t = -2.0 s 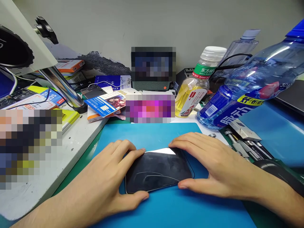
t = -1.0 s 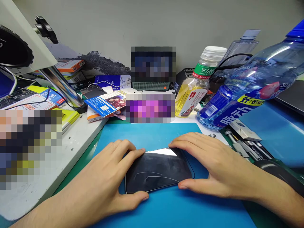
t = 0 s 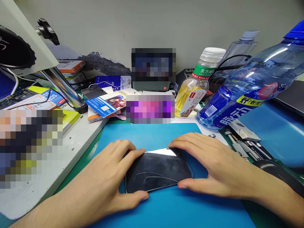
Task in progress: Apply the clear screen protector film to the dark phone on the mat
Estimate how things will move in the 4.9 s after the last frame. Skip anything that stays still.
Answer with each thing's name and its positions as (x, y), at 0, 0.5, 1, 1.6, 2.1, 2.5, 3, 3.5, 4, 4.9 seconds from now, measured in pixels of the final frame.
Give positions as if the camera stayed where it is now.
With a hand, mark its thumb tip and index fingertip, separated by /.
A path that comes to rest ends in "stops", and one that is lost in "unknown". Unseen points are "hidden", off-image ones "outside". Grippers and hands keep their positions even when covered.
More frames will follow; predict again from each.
left hand: (139, 183)/(146, 153) (139, 183)/(146, 153) (139, 184)/(146, 154) (139, 183)/(146, 153) (140, 185)/(146, 154) (141, 185)/(146, 153) (141, 186)/(146, 153) (137, 189)/(146, 144) (131, 190)/(146, 147) (137, 193)/(146, 148)

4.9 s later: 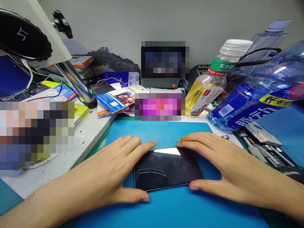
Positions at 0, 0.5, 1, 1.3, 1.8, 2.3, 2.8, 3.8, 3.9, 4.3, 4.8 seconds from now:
left hand: (146, 190)/(156, 147) (144, 200)/(158, 147) (131, 174)/(148, 146) (135, 165)/(144, 151) (137, 170)/(144, 153) (136, 170)/(144, 153) (139, 193)/(147, 152) (150, 187)/(148, 160) (148, 187)/(147, 160) (145, 186)/(146, 159) (144, 184)/(147, 159)

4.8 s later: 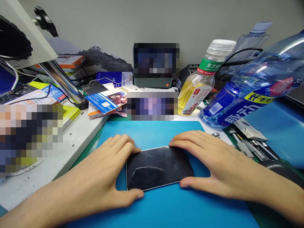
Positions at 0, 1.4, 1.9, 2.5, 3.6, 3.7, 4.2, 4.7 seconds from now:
left hand: (136, 185)/(139, 159) (136, 177)/(139, 152) (132, 168)/(140, 156) (132, 170)/(136, 162) (131, 171)/(134, 166) (132, 171)/(134, 166) stops
right hand: (179, 181)/(171, 148) (180, 170)/(173, 145) stops

